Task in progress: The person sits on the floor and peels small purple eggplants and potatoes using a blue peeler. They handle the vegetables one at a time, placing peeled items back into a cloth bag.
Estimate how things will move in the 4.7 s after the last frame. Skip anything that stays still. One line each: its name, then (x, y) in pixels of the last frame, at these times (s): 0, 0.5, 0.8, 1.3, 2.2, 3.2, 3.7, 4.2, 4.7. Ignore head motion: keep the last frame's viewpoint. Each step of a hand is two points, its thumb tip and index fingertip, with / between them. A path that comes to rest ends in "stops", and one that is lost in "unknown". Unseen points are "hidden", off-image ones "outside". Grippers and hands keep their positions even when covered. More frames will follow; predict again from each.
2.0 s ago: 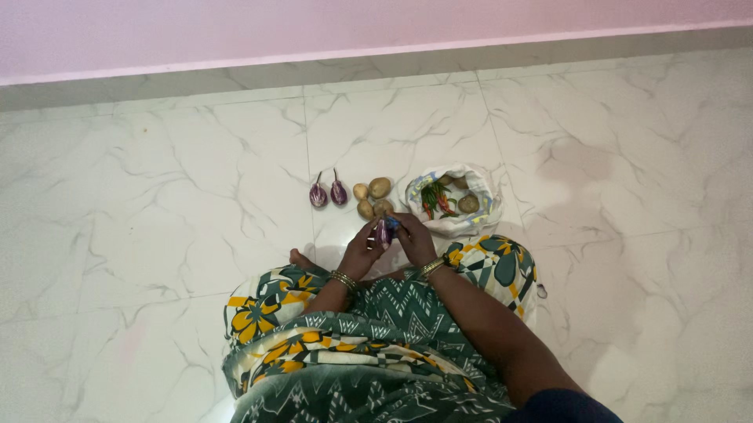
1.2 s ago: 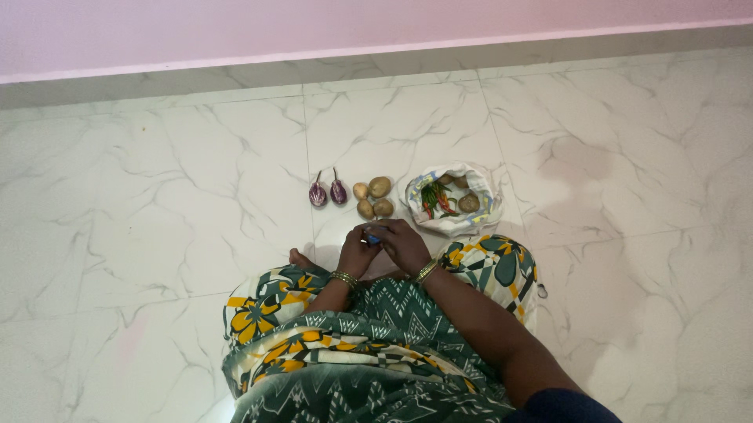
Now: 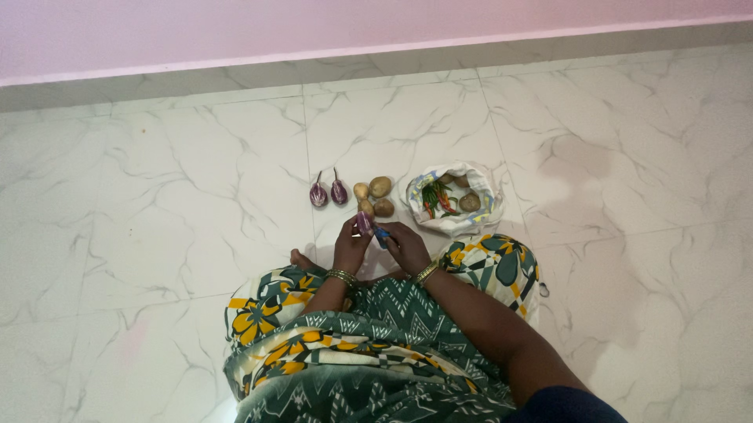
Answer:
small purple eggplant: (364, 222) (379, 236) (379, 231) (362, 222) (381, 231) (381, 236) (369, 224) (369, 220) (380, 227)
blue peeler: (381, 235) (382, 231) (390, 222) (378, 235) (392, 220) (387, 223) (384, 230) (381, 229) (391, 220)
left hand: (370, 232)/(362, 216) (382, 245)/(376, 229) (382, 244)/(377, 223) (368, 231)/(361, 216) (381, 241)/(375, 222) (382, 246)/(381, 226) (373, 235)/(367, 216) (369, 228)/(366, 212) (377, 236)/(376, 215)
right hand: (386, 240)/(379, 223) (392, 233)/(382, 220) (394, 229)/(390, 216) (384, 240)/(377, 224) (393, 228)/(391, 215) (394, 229)/(385, 216) (390, 235)/(380, 220) (387, 234)/(380, 220) (397, 227)/(390, 211)

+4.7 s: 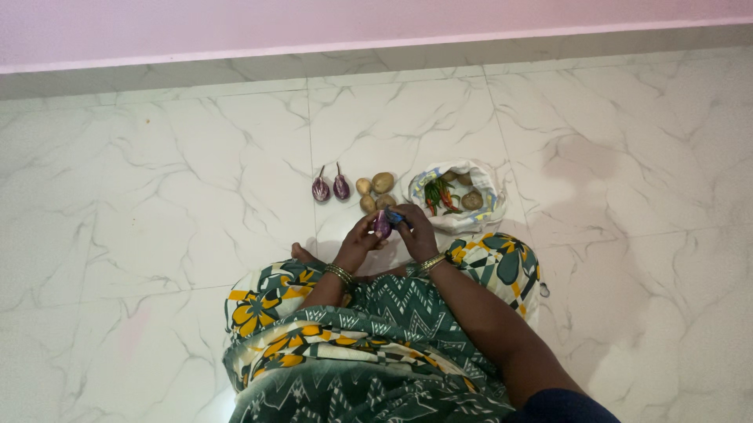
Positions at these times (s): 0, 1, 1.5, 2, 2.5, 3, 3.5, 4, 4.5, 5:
small purple eggplant: (382, 224) (376, 222) (385, 227) (365, 212) (381, 227) (387, 231) (369, 212) (388, 230) (386, 229) (370, 214)
blue peeler: (394, 217) (389, 221) (396, 217) (375, 233) (391, 224) (394, 218) (378, 234) (395, 218) (395, 219) (383, 231)
left hand: (379, 234)/(379, 213) (375, 228)/(377, 214) (381, 233)/(383, 217) (362, 221)/(365, 208) (376, 225)/(383, 221) (387, 240)/(387, 221) (367, 229)/(365, 205) (384, 237)/(384, 219) (388, 240)/(385, 218) (370, 228)/(365, 207)
right hand: (399, 224)/(393, 209) (398, 225)/(389, 211) (401, 223)/(394, 207) (386, 239)/(375, 226) (398, 226)/(389, 213) (399, 223)/(393, 209) (386, 239)/(377, 226) (400, 222)/(394, 208) (400, 223)/(394, 208) (390, 235)/(382, 221)

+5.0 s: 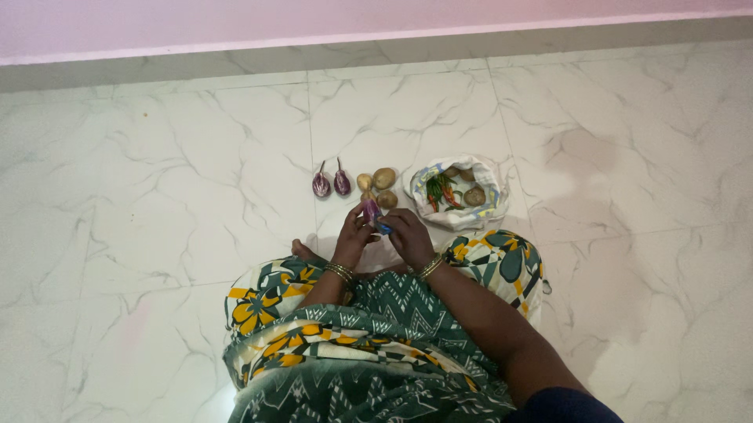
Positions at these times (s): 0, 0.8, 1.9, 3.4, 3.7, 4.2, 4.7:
small purple eggplant: (371, 210) (389, 227) (393, 231) (392, 230) (388, 230) (370, 213) (387, 230)
blue peeler: (384, 228) (397, 216) (398, 212) (398, 212) (395, 217) (381, 233) (393, 218)
left hand: (371, 225)/(366, 203) (389, 236)/(388, 216) (385, 234)/(390, 220) (385, 239)/(391, 219) (386, 240)/(386, 216) (367, 224)/(368, 204) (379, 234)/(386, 217)
right hand: (391, 232)/(383, 218) (401, 219)/(395, 206) (406, 220)/(398, 205) (404, 220)/(398, 205) (402, 223)/(394, 208) (389, 237)/(380, 224) (401, 223)/(395, 209)

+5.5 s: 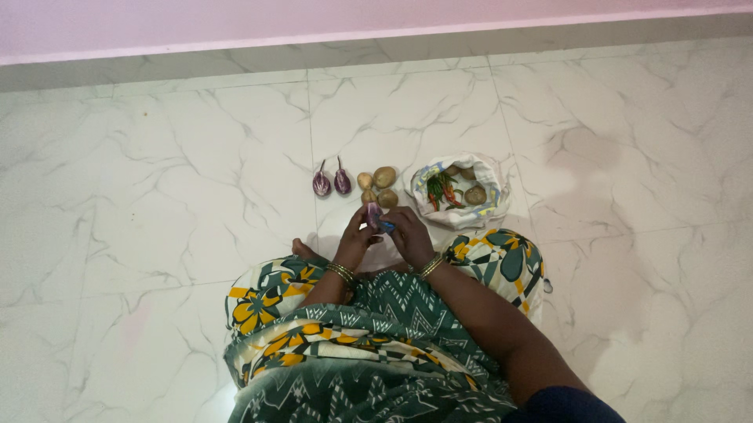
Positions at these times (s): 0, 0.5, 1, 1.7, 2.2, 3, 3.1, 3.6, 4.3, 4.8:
small purple eggplant: (373, 215) (378, 212) (388, 223) (298, 184) (311, 183) stops
blue peeler: (386, 226) (386, 225) (403, 210) (406, 210) (394, 217) (392, 221) (393, 221) (391, 221) (398, 214) (491, 175)
left hand: (373, 225)/(371, 205) (371, 221)/(376, 210) (382, 229)/(384, 213) (301, 177)/(288, 173) (317, 188)/(300, 173) (323, 190)/(300, 172) (321, 190)/(300, 175) (321, 188)/(302, 171) (334, 183)/(318, 160) (386, 238)/(390, 226)
right hand: (391, 230)/(384, 217) (392, 228)/(385, 217) (410, 214)/(402, 200) (413, 215)/(407, 203) (401, 221)/(395, 208) (399, 224)/(392, 212) (399, 223)/(392, 211) (398, 223)/(392, 212) (403, 215)/(400, 201) (491, 169)/(493, 162)

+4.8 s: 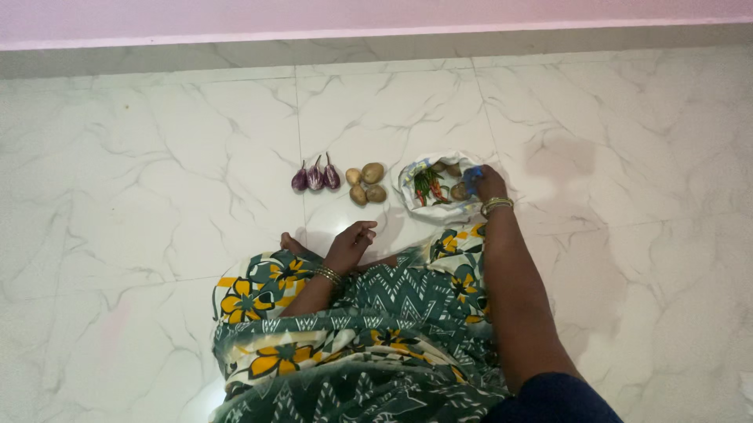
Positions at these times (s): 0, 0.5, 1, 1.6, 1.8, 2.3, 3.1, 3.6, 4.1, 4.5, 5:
blue peeler: (472, 179) (452, 189) (432, 188) (463, 176) (465, 171) (456, 170) (473, 170) (424, 232) (426, 221) (464, 184) (462, 190)
brown potato: (460, 192) hidden hidden (378, 247) (376, 247) (379, 249) (380, 250) stops
left hand: (370, 238)/(374, 226) (378, 245)/(380, 234) (373, 234)/(377, 224) (372, 231)/(383, 238) (372, 231)/(379, 239) (376, 234)/(381, 240) (378, 237)/(382, 241) (379, 237)/(383, 244) stops
right hand: (472, 173)/(474, 166) (455, 184)/(457, 182) (436, 188)/(431, 176) (460, 175)/(464, 167) (463, 167)/(466, 159) (459, 172)/(458, 160) (474, 173)/(476, 163) (417, 223)/(419, 219) (422, 213)/(423, 203) (461, 184)/(472, 178) (468, 173)/(471, 174)

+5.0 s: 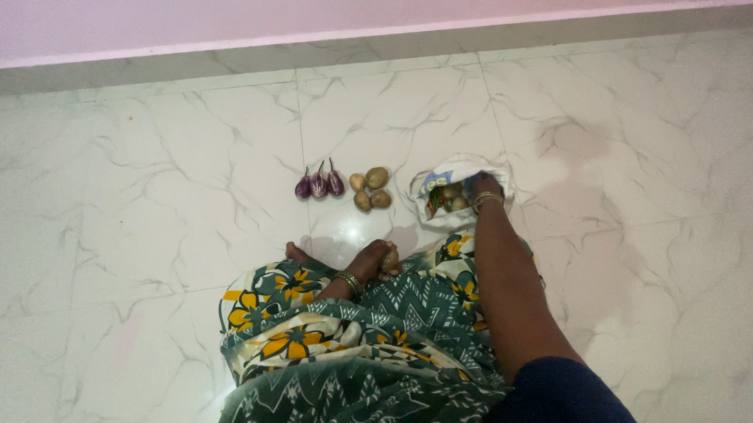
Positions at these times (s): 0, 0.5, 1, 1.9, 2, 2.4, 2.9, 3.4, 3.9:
blue peeler: (469, 187) (446, 182) (422, 194) (410, 177) (418, 182) (411, 220) (418, 212) hidden hidden
brown potato: (389, 258) (391, 259) (390, 259) (391, 257) (391, 255) (391, 255) (392, 256) (373, 234) (361, 222)
left hand: (389, 243)/(393, 247) (390, 242)/(394, 248) (390, 242)/(394, 246) (391, 242)/(393, 246) (391, 242)/(394, 247) (390, 240)/(394, 244) (393, 240)/(397, 245) (371, 231)/(371, 219) (368, 234)/(354, 210)
right hand: (475, 170)/(478, 170) (446, 177)/(445, 171) (422, 195)/(416, 182) (413, 180)/(412, 171) (417, 180)/(417, 165) (410, 223)/(404, 212) (413, 213)/(408, 208) (372, 262)/(373, 251) (388, 259)/(389, 245)

